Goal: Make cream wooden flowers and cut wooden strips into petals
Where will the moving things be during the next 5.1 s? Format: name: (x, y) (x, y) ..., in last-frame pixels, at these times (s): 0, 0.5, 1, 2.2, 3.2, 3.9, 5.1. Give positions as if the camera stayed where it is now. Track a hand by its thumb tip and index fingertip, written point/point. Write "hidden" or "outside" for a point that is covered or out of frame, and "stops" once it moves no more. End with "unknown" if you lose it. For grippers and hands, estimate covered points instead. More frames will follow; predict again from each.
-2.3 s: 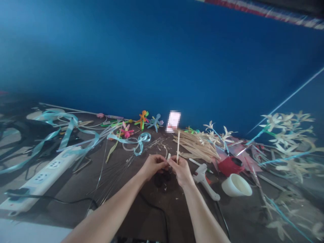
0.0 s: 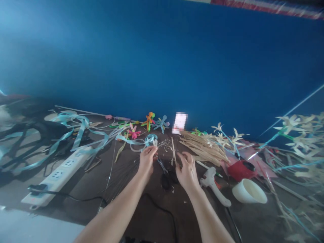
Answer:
black-handled scissors: (164, 173) (165, 173) (167, 161) (165, 165) (168, 163) (169, 163) (172, 164)
small cream wooden flower: (155, 143) (155, 143) (159, 145) (163, 148) (164, 148) (164, 149) (166, 150)
left hand: (157, 148)/(156, 148) (157, 148)/(156, 148) (160, 149)/(159, 149) (164, 153)/(164, 154) stops
right hand: (179, 165)/(176, 155) (173, 180)/(173, 178) (172, 166)/(172, 166) (165, 169)/(167, 169) (168, 167)/(169, 169) (170, 166)/(171, 169) (172, 165)/(172, 168)

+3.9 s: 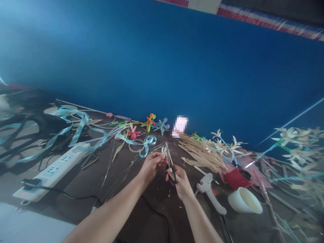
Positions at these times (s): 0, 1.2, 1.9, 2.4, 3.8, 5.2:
black-handled scissors: (171, 166) (172, 167) (176, 170) (178, 171) (178, 171) (185, 159)
left hand: (164, 156)/(164, 157) (165, 157)/(164, 158) (159, 155)/(158, 155) (158, 155)/(157, 155) (159, 157)/(158, 156) (167, 158)/(165, 157)
right hand: (169, 169)/(169, 172) (171, 168)/(170, 171) (177, 171)/(176, 176) (176, 173)/(177, 177) (177, 172)/(177, 176) (177, 164)/(179, 162)

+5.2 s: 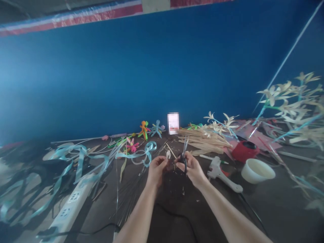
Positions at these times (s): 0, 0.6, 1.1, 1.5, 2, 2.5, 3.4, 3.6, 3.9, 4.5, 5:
black-handled scissors: (184, 156) (182, 158) (181, 158) (183, 158) (184, 158) (183, 158) (196, 152) (178, 161) (172, 178) (171, 188) (171, 188)
small cream wooden flower: (168, 155) (175, 161) (177, 164) (178, 164) (178, 163) (178, 164) (175, 159) (158, 150) (155, 150) (167, 155) (172, 156)
left hand: (168, 160)/(167, 160) (174, 164)/(175, 164) (174, 165)/(175, 166) (173, 163)/(174, 165) (176, 164)/(177, 165) (175, 165)/(176, 168) (175, 163)/(175, 165) (159, 156)/(159, 155) (157, 157)/(156, 155) (167, 158)/(168, 159) (171, 161)/(172, 160)
right hand: (178, 164)/(180, 160) (176, 163)/(181, 159) (178, 165)/(181, 160) (179, 165)/(183, 161) (178, 164)/(183, 160) (178, 164)/(182, 161) (187, 156)/(189, 156) (177, 166)/(180, 164) (173, 183)/(177, 180) (177, 174)/(175, 173) (185, 167)/(182, 160)

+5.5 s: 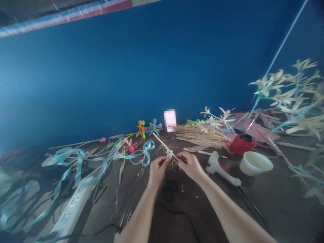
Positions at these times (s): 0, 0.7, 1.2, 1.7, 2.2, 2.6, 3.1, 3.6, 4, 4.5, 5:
small cream wooden flower: (170, 155) (171, 163) (174, 162) (171, 156) (170, 155) (172, 156) (174, 155) (170, 155) (168, 154) (178, 153) (176, 149)
long thin wooden strip: (166, 147) (164, 155) (166, 153) (171, 147) (171, 148) (167, 148) (169, 148) (186, 139) (191, 133) stops
left hand: (169, 160)/(170, 160) (175, 164)/(176, 166) (174, 164)/(175, 166) (171, 162)/(172, 162) (170, 160)/(170, 160) (172, 161)/(171, 161) (172, 161)/(170, 156) (169, 160)/(164, 154) (168, 158)/(165, 158) (179, 154)/(179, 154) (177, 153)/(176, 145)
right hand: (180, 161)/(175, 160) (176, 160)/(180, 167) (177, 159)/(180, 166) (181, 152)/(179, 161) (178, 155)/(181, 162) (176, 158)/(179, 165) (175, 158)/(179, 164) (187, 149)/(186, 156) (189, 149)/(188, 153) (192, 148)/(190, 152) (192, 148)/(191, 152)

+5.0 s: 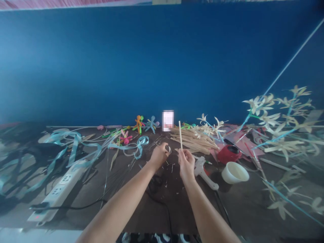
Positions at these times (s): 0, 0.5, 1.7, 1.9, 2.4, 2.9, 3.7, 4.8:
small cream wooden flower: (168, 148) (161, 150) hidden hidden hidden hidden hidden hidden
long thin wooden strip: (181, 136) (179, 137) (161, 147) (162, 147) (162, 146) (162, 146) (161, 146) (164, 146)
left hand: (167, 152)/(168, 145) (161, 154)/(157, 151) (157, 156)/(158, 159) (157, 155)/(157, 157) (155, 154)/(155, 155) (159, 158)/(161, 157) (157, 155)/(158, 157) (147, 150)/(154, 152)
right hand: (181, 150)/(180, 154) (180, 151)/(180, 155) (161, 162)/(162, 165) (162, 162)/(164, 165) stops

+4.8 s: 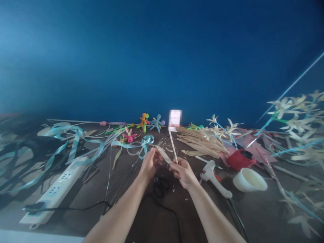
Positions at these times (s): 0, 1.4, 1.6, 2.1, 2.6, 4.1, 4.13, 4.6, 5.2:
black-handled scissors: (159, 184) (159, 184) (159, 184) (159, 184) (159, 184) (159, 184) (159, 184) (161, 184) (179, 161)
long thin wooden strip: (173, 146) (176, 145) (175, 146) (170, 146) (172, 146) (155, 144) (155, 144) (156, 140) (153, 141)
short cream wooden petal strip: (164, 155) (167, 157) (166, 156) (163, 154) (161, 153) (154, 147) (154, 147) (153, 141) (162, 146)
left hand: (156, 150)/(162, 151) (162, 155)/(162, 154) (162, 154)/(160, 154) (162, 156)/(162, 148) (166, 154)/(167, 155) (152, 146)/(153, 145) (152, 146)/(153, 145) (159, 150)/(159, 149) (164, 154)/(165, 153)
right hand: (171, 165)/(174, 166) (175, 162)/(174, 161) (175, 162)/(173, 162) (175, 164)/(172, 163) (177, 163)/(173, 157) (160, 161)/(158, 149) (160, 161)/(158, 151) (166, 190)/(167, 185) (178, 164)/(179, 165)

